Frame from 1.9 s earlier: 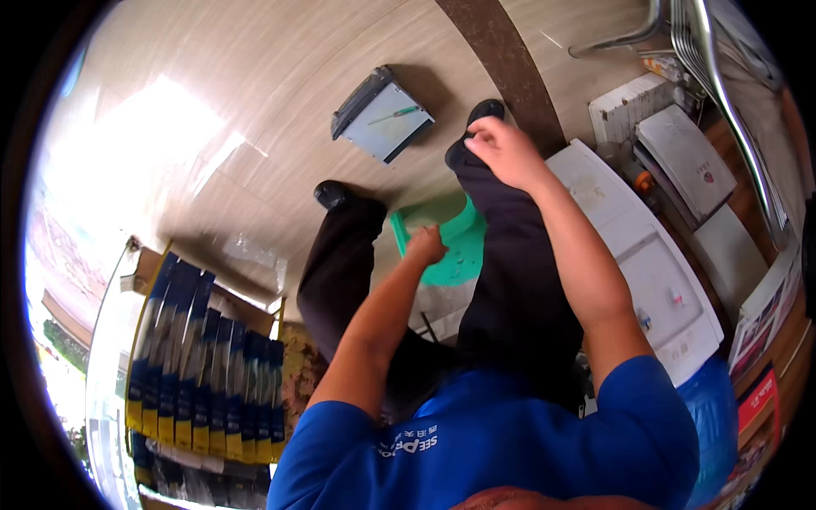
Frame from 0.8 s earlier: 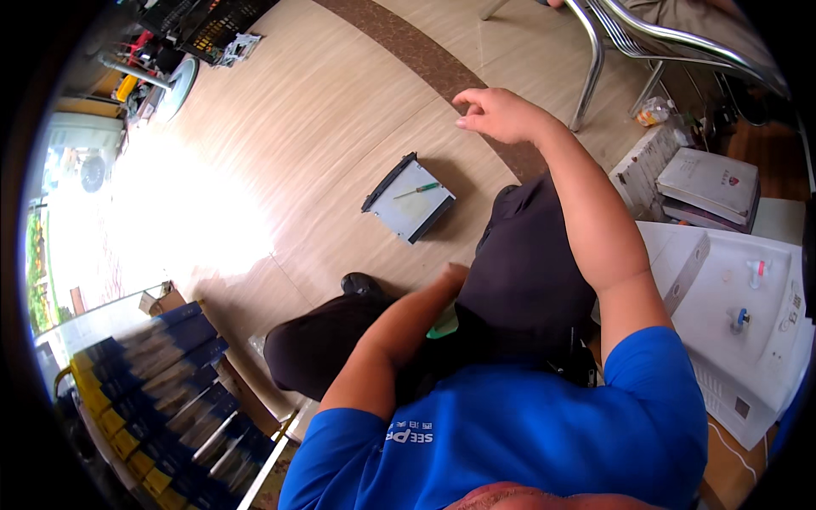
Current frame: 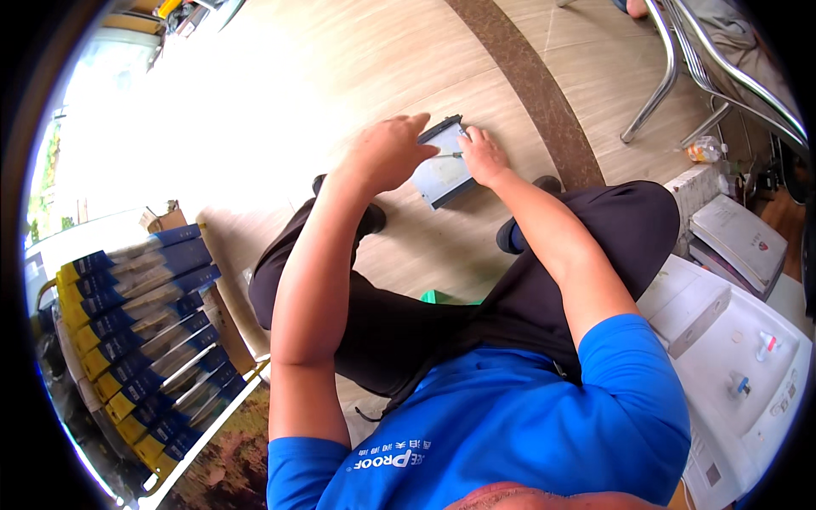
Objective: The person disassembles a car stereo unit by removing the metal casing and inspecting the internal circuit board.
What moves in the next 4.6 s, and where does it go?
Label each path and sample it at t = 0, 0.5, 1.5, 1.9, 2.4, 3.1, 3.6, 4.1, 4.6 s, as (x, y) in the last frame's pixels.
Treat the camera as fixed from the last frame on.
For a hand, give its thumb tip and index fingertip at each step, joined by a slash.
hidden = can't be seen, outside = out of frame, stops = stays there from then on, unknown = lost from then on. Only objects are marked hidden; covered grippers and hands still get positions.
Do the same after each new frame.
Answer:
green-handled screwdriver: (451, 156) (459, 153) (485, 166) (484, 160) (478, 132) (475, 128) (475, 130) (468, 111) (475, 116)
left hand: (432, 147)/(425, 119) (323, 294)/(297, 272) (364, 313)/(354, 282) (384, 151)/(374, 132) (401, 163)/(389, 151) (413, 158)/(401, 148) (416, 162)/(403, 150) (377, 81)/(397, 93) (425, 148)/(414, 122)
right hand: (460, 148)/(464, 142) (469, 154)/(467, 153) (485, 176)/(489, 170) (492, 163)/(496, 155) (485, 129)/(481, 122) (482, 130)/(482, 123) (481, 130)/(480, 124) (464, 114)/(465, 109) (471, 119)/(469, 115)

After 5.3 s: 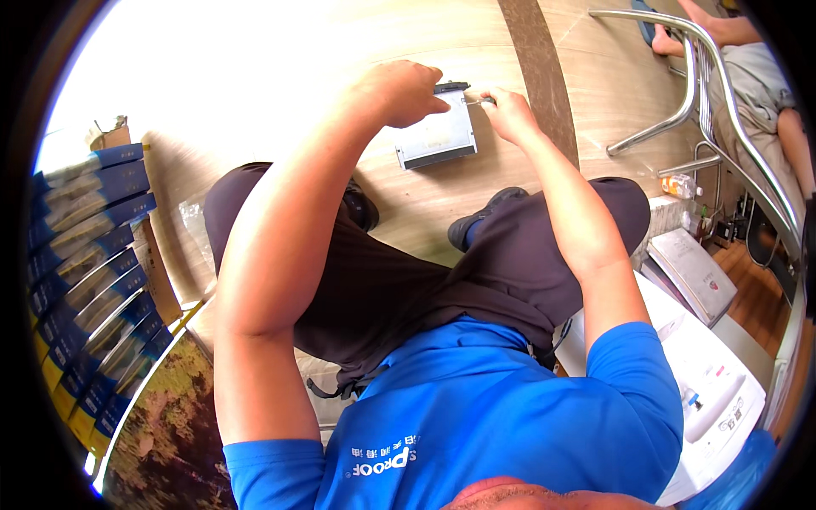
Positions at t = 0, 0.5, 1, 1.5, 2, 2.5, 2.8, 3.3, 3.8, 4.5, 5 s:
green-handled screwdriver: (485, 99) (483, 99) (485, 98) (426, 132) (432, 132) (428, 145) (401, 180) (482, 119) (479, 92) stops
left hand: (442, 102)/(425, 86) (448, 114)/(440, 89) (448, 111)/(434, 93) (432, 75)/(426, 42) (434, 89)/(428, 57) (435, 92)/(430, 59) (417, 89)/(410, 57) (443, 88)/(433, 64) (445, 96)/(429, 79) (442, 103)/(436, 74) unknown
right hand: (482, 102)/(481, 96) (481, 102)/(481, 96) (486, 100)/(485, 96) (434, 136)/(424, 131) (435, 140)/(425, 136) (440, 148)/(426, 142) (405, 180)/(398, 175) (481, 118)/(483, 112) (483, 95)/(481, 90) stops

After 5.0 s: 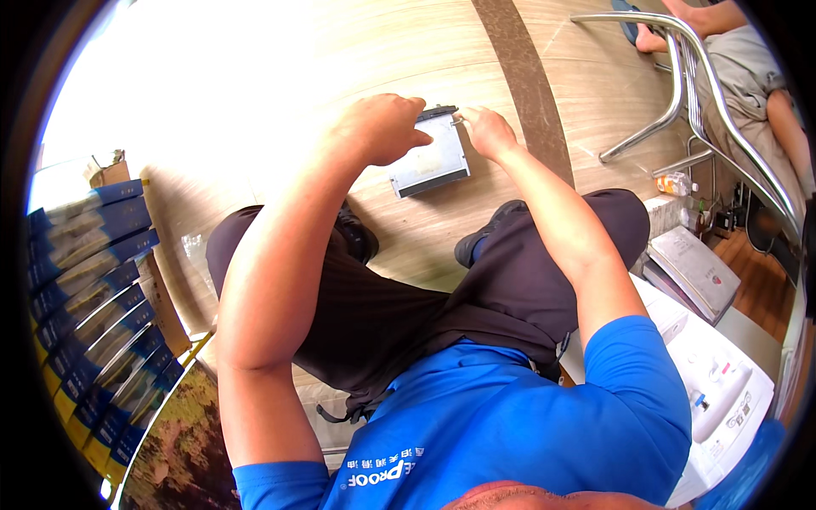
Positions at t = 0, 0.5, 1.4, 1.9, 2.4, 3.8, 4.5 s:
right hand: (465, 119)/(462, 117) (464, 113)/(468, 109) (459, 111)/(459, 109) (449, 113)/(456, 117) (452, 109)/(456, 111) (461, 108)/(457, 105) (461, 110)/(460, 108)

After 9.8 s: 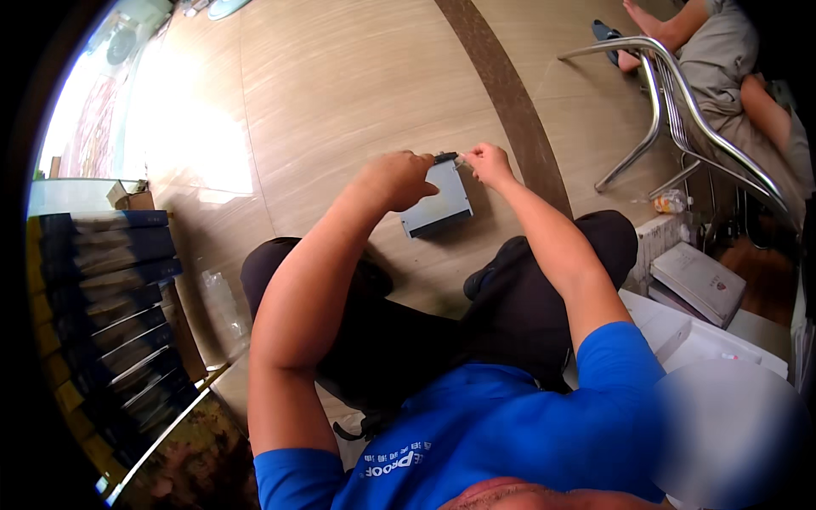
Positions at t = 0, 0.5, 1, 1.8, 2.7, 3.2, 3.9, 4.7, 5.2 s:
right hand: (464, 155)/(468, 158) (462, 158)/(462, 156) (459, 160)/(460, 161) (463, 158)/(466, 159) (459, 160)/(458, 157) (448, 165)/(448, 163) (451, 162)/(454, 162) (464, 158)/(462, 157) (467, 159)/(468, 161)

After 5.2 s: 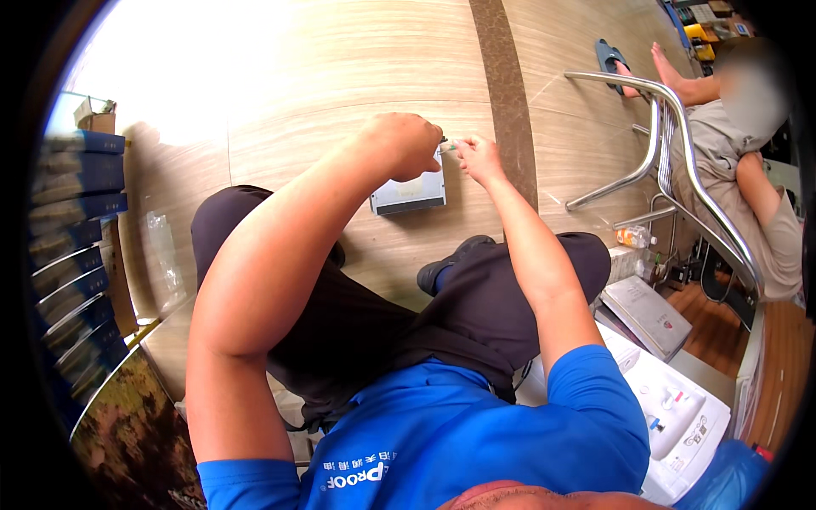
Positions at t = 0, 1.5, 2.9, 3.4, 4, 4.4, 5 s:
green-handled screwdriver: (456, 147) (477, 172) (471, 139) (390, 149) (384, 153) (378, 161) (375, 156)
left hand: (432, 167)/(421, 145) (424, 163)/(420, 142) (422, 90)/(413, 88) (401, 49)/(417, 48) (377, 47)/(376, 52) (388, 57)/(382, 60) (406, 63)/(407, 61)
right hand: (456, 142)/(455, 145) (488, 176)/(484, 174) (485, 143)/(481, 137) (390, 150)/(391, 147) (386, 150)/(388, 146) (378, 165)/(377, 159) (371, 155)/(377, 152)

